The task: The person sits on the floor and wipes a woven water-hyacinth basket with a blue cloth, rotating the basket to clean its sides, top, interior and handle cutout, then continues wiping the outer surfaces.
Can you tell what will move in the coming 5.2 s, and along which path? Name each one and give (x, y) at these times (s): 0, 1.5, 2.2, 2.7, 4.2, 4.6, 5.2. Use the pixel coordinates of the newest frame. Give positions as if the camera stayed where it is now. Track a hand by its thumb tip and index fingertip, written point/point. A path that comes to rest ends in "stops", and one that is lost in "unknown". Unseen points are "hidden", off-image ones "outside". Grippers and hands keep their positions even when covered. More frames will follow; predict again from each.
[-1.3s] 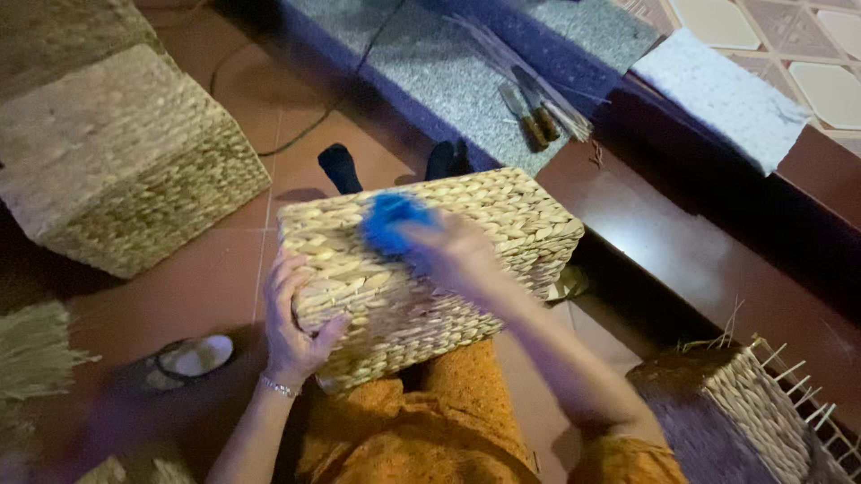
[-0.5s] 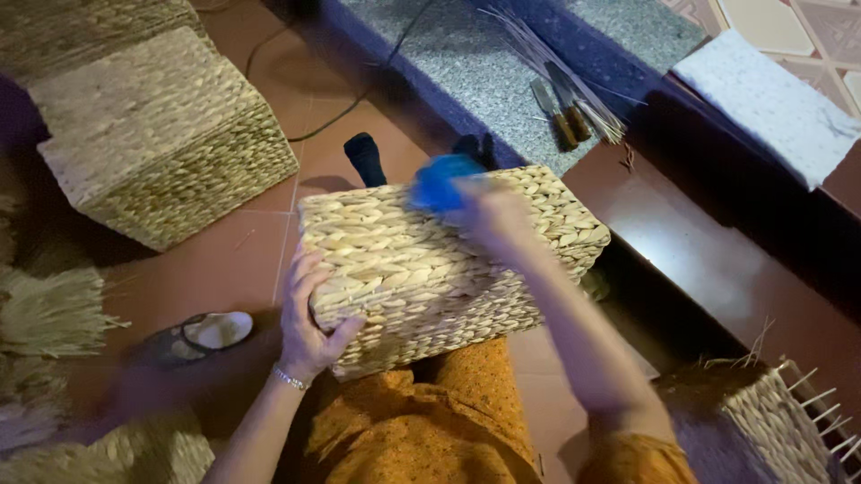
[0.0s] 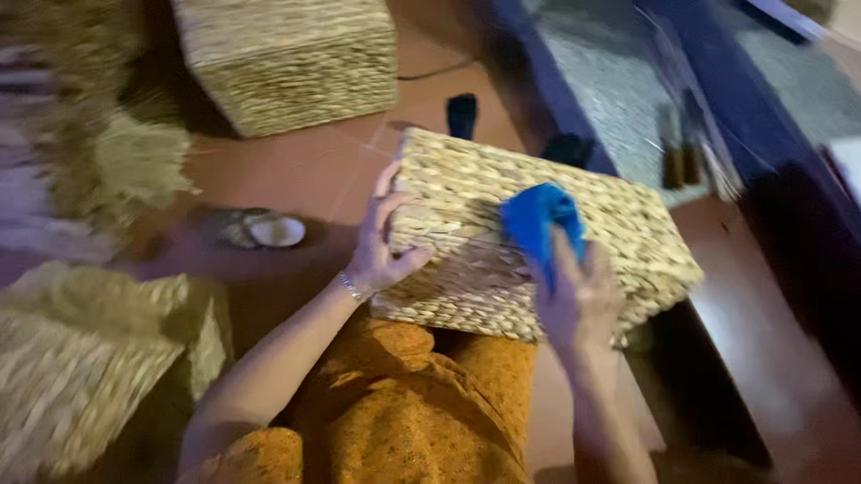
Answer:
large woven water-hyacinth basket: (518, 242) (606, 207) (712, 361) (756, 365) hidden hidden (790, 360)
woven basket with handle cutout: (289, 60) (289, 60) hidden hidden (280, 70) (293, 111) (355, 149)
blue cloth: (543, 225) (771, 450) outside outside (600, 285) stops
left hand: (428, 250)/(410, 197) (515, 235)/(527, 201) (678, 299)/(686, 263) (710, 305)/(700, 271) (284, 117)/(265, 64) (324, 133)/(292, 84) (381, 143)/(351, 118)
right hand: (549, 261)/(567, 232) (743, 444)/(761, 438) outside outside (610, 302)/(623, 272) (609, 307)/(618, 278) (609, 310)/(622, 283)

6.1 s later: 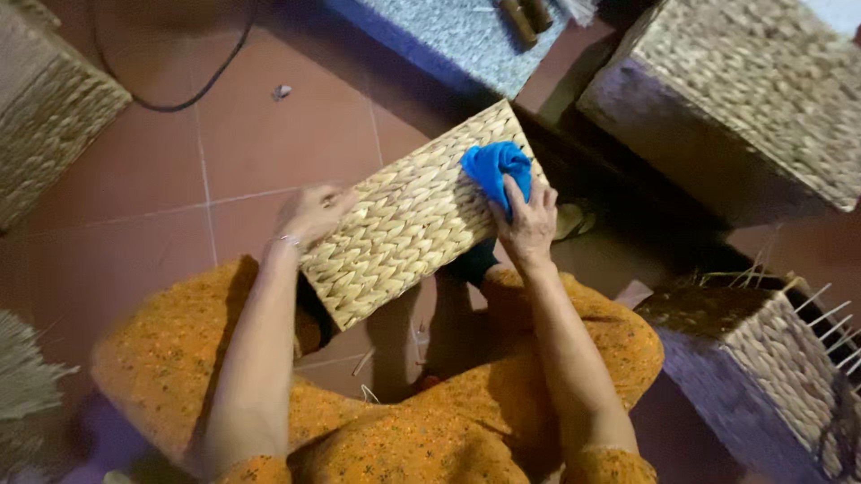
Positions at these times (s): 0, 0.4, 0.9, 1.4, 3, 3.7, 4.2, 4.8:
woven basket with handle cutout: (410, 218) (423, 225) (427, 231) (434, 218) (428, 234) (435, 234) (426, 215) (429, 216)
blue cloth: (498, 171) (498, 180) (497, 162) (344, 315) (470, 167) (434, 233) (344, 332) (367, 282)
left hand: (360, 197)/(346, 204) (329, 225)/(325, 233) (333, 234)/(329, 240) (325, 231)/(329, 234) (332, 241)/(327, 266) (346, 251)/(347, 260) (322, 230)/(324, 242) (303, 220)/(329, 238)
right hand: (490, 202)/(502, 176) (481, 207)/(482, 189) (493, 190)/(492, 190) (385, 323)/(364, 323) (475, 192)/(481, 188) (456, 252)/(452, 248) (389, 341)/(365, 339) (397, 296)/(395, 279)

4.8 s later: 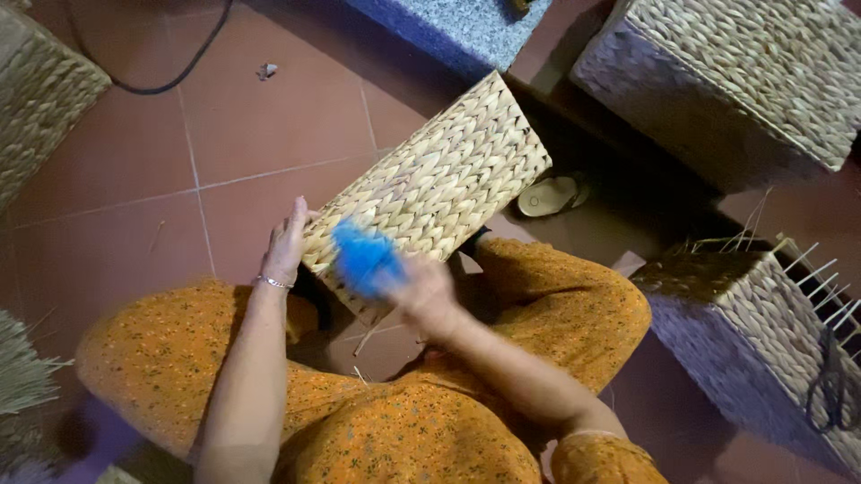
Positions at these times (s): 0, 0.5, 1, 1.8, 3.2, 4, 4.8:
blue cloth: (366, 259) (518, 117) (448, 203) (504, 120) (482, 169) (524, 128) (512, 150)
left hand: (298, 200)/(324, 218) (311, 210)/(325, 218) (313, 206)/(326, 214) (307, 204)/(308, 195) (319, 206)/(315, 205) (314, 207)/(321, 223) (316, 202)/(313, 235)
right hand: (396, 272)/(393, 255) (506, 140)/(522, 117) (466, 218)/(464, 209) (501, 141)/(513, 114) (485, 193)/(486, 187) (503, 164)/(511, 145) (498, 187)/(501, 160)

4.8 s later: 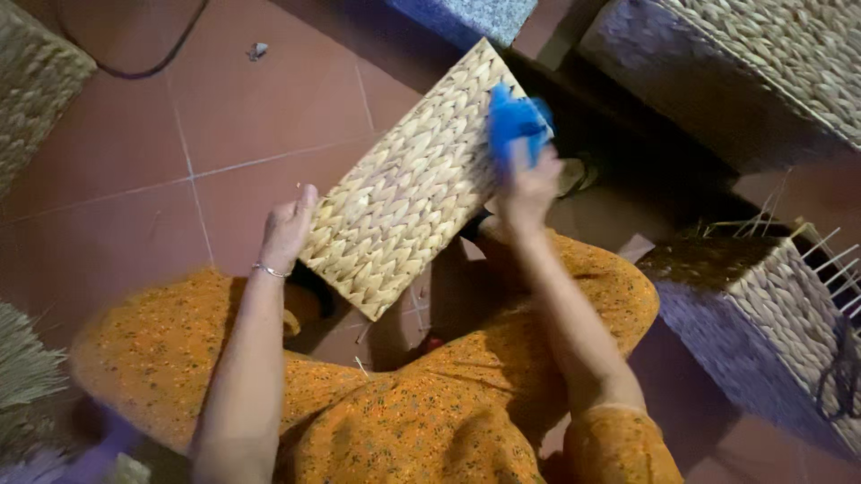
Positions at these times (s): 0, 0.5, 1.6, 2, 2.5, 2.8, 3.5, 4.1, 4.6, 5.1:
woven basket with handle cutout: (421, 181) (418, 173) (415, 176) (408, 177) (441, 163) (444, 140) (413, 193) (416, 150) (460, 131) (459, 126)
blue cloth: (517, 129) (472, 157) (466, 161) (474, 163) (592, 122) (546, 163) (528, 84) (504, 60) (424, 214) (429, 182)
left hand: (313, 188)/(311, 222) (303, 183)/(312, 195) (340, 168)/(342, 166) (386, 128)/(370, 144) (344, 145)/(327, 177) (317, 142)/(340, 143) (326, 198)/(334, 217) (348, 169)/(361, 186) (382, 148)/(375, 168) (375, 129)/(391, 147)
right hand: (503, 169)/(505, 140) (484, 170)/(472, 161) (481, 193)/(469, 175) (482, 195)/(479, 168) (587, 152)/(600, 130) (534, 203)/(560, 171) (519, 110)/(537, 80) (513, 107)/(519, 72) (439, 233)/(439, 219) (450, 218)/(456, 197)

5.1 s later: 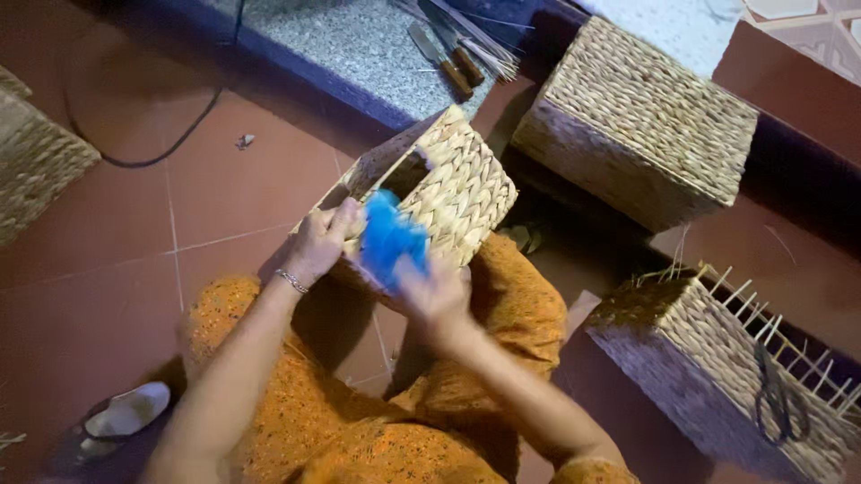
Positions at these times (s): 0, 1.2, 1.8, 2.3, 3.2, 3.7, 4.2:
woven basket with handle cutout: (417, 202) (399, 199) (398, 219) (401, 209) (404, 213) (397, 214) (408, 193)
blue cloth: (393, 242) (500, 161) (488, 117) (466, 177) (460, 144) (461, 133) (373, 273)
left hand: (349, 204)/(362, 219) (327, 184)/(337, 198) (353, 208)/(344, 242) (333, 198)/(342, 211) (320, 198)/(344, 216) (340, 205)/(341, 231) (319, 197)/(332, 216)
right hand: (411, 272)/(415, 254) (498, 188)/(504, 166) (473, 149)/(483, 124) (476, 206)/(471, 191) (456, 177)/(456, 158) (473, 157)/(465, 150) (402, 279)/(395, 270)

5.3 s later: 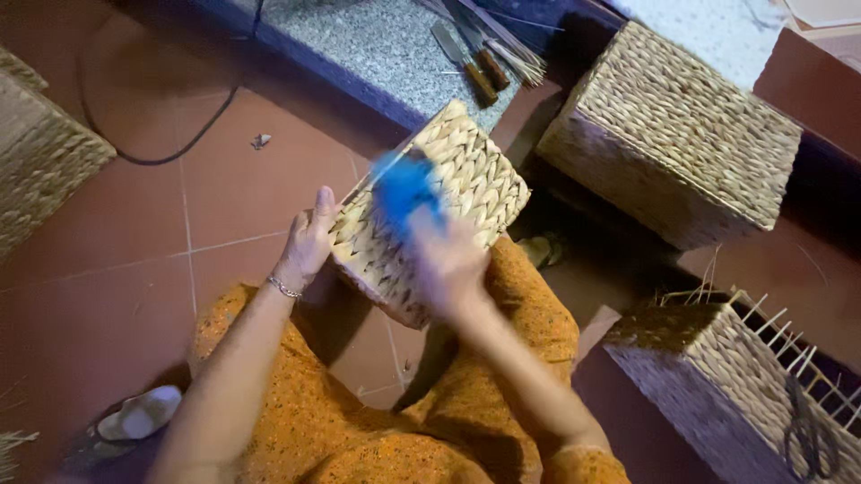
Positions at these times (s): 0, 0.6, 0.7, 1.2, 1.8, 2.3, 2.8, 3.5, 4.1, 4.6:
woven basket with handle cutout: (428, 211) (419, 218) (425, 201) (421, 208) (422, 215) (426, 205) (428, 197) (416, 193) (414, 207) (427, 195)
blue cloth: (406, 191) (473, 148) (390, 234) (519, 169) (509, 142) (384, 200) (380, 271) (393, 286) (482, 168) (377, 282)
left hand: (325, 193)/(353, 219) (349, 199)/(352, 224) (337, 195)/(350, 212) (343, 193)/(357, 218) (348, 195)/(360, 223) (327, 193)/(348, 222) (338, 194)/(347, 218) (322, 192)/(337, 213) (331, 198)/(346, 217) (332, 195)/(354, 215)
right hand: (434, 230)/(422, 209) (472, 185)/(473, 163) (421, 252)/(410, 232) (513, 195)/(522, 176) (505, 167)/(514, 145) (411, 229)/(398, 209) (412, 294)/(399, 275) (407, 298)/(403, 292) (474, 202)/(488, 166) (393, 299)/(389, 296)

